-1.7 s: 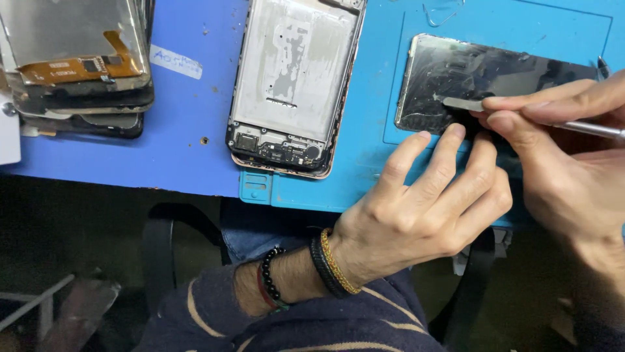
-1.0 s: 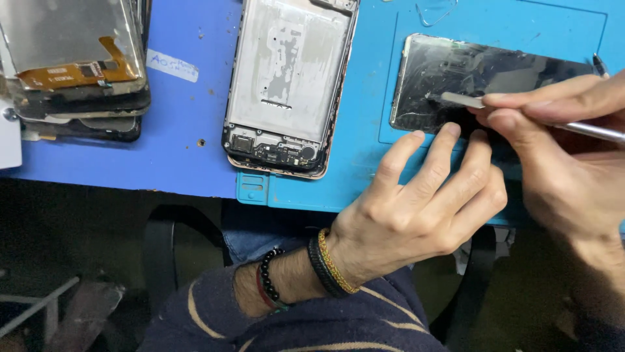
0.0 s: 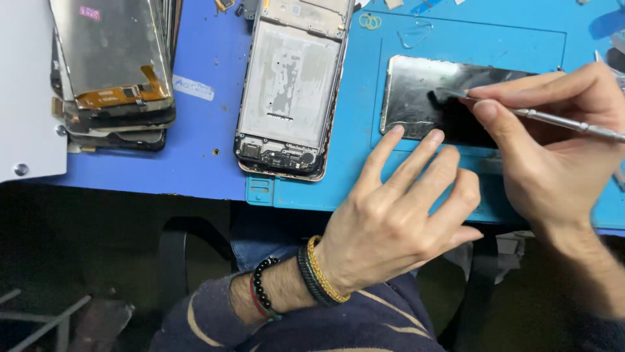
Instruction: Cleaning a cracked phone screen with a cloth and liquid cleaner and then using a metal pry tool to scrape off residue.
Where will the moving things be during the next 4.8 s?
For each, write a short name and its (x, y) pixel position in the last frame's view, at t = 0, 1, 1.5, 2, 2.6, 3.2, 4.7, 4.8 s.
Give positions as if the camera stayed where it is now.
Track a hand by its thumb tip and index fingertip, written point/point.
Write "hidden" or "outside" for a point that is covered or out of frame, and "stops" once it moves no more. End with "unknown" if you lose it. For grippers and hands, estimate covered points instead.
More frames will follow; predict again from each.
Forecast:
metal pry tool with flat blade: (542, 116) (595, 118) outside (591, 187) (527, 126) (515, 139) stops
left hand: (471, 227)/(465, 178) (412, 115)/(418, 118) (465, 314)/(432, 309) (496, 292)/(526, 287) (424, 220)/(415, 151) (394, 180)/(403, 158) (393, 183)/(393, 176) (394, 183)/(392, 176)
right hand: (492, 99)/(523, 101) (512, 100)/(547, 91) outside/(620, 141) (608, 190)/(586, 189) (471, 124)/(486, 125) (464, 131)/(479, 133) (462, 125)/(469, 130) (461, 126)/(473, 132)

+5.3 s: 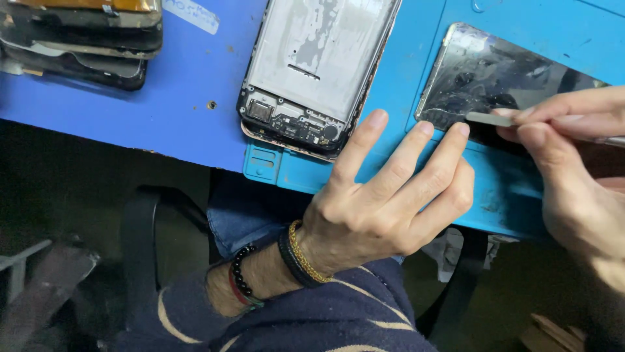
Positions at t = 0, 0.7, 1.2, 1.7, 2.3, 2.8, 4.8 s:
metal pry tool with flat blade: (598, 139) (583, 140) (580, 142) (580, 144) (588, 147) (587, 143) hidden
left hand: (440, 177)/(440, 169) (447, 178)/(440, 171) (446, 179)/(438, 174) (448, 181)/(440, 173) (452, 181)/(444, 173) (451, 180)/(444, 173) (567, 241)/(589, 174)
right hand: (528, 118)/(534, 117) (520, 126)/(538, 127) (509, 123)/(533, 132) (502, 123)/(515, 137) (505, 125)/(536, 129) (507, 117)/(528, 127) unknown

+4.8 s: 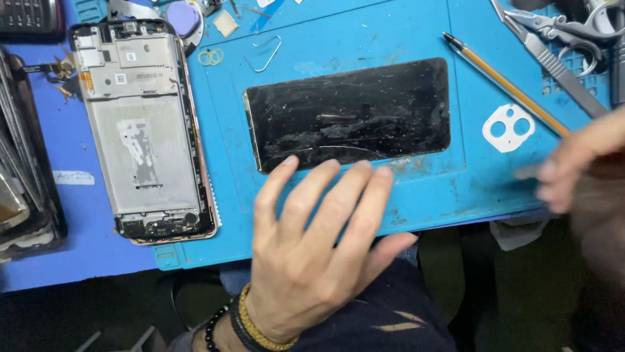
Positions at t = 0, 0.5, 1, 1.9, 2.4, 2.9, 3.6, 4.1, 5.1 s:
metal pry tool with flat blade: hidden (524, 139) (506, 155) (526, 152) (524, 151) (517, 146) (508, 150) (506, 146) (478, 149)
left hand: (405, 228)/(380, 170) (384, 195)/(398, 172) (374, 201)/(388, 177) (373, 203)/(385, 180) (372, 203)/(385, 179) (373, 204)/(384, 180) (374, 206)/(384, 181) (373, 206)/(384, 180) (372, 207)/(378, 197)

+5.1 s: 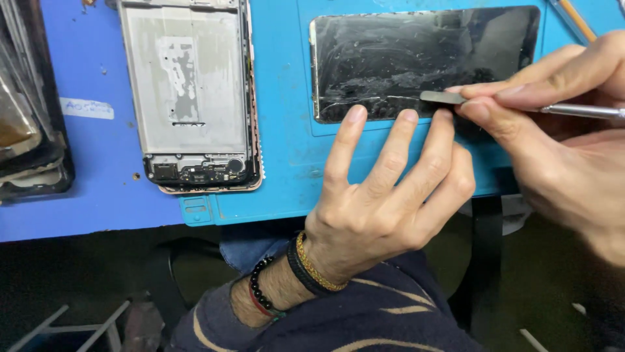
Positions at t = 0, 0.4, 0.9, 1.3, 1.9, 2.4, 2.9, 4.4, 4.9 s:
metal pry tool with flat blade: (559, 109) (565, 116) (559, 119) (560, 124) (538, 118) (579, 106) (552, 108) outside outside
left hand: (432, 169)/(438, 158) (433, 170)/(438, 157) (435, 170)/(439, 154) (437, 169)/(437, 154) (436, 174)/(441, 155) (428, 171)/(437, 153) (426, 173)/(431, 153) (447, 168)/(472, 149) (447, 177)/(477, 154)
right hand: (485, 101)/(526, 99) (487, 106)/(532, 103) (483, 106)/(530, 111) (475, 103)/(524, 109) (461, 100)/(509, 109) (504, 100)/(518, 113) (470, 91)/(502, 99) outside outside

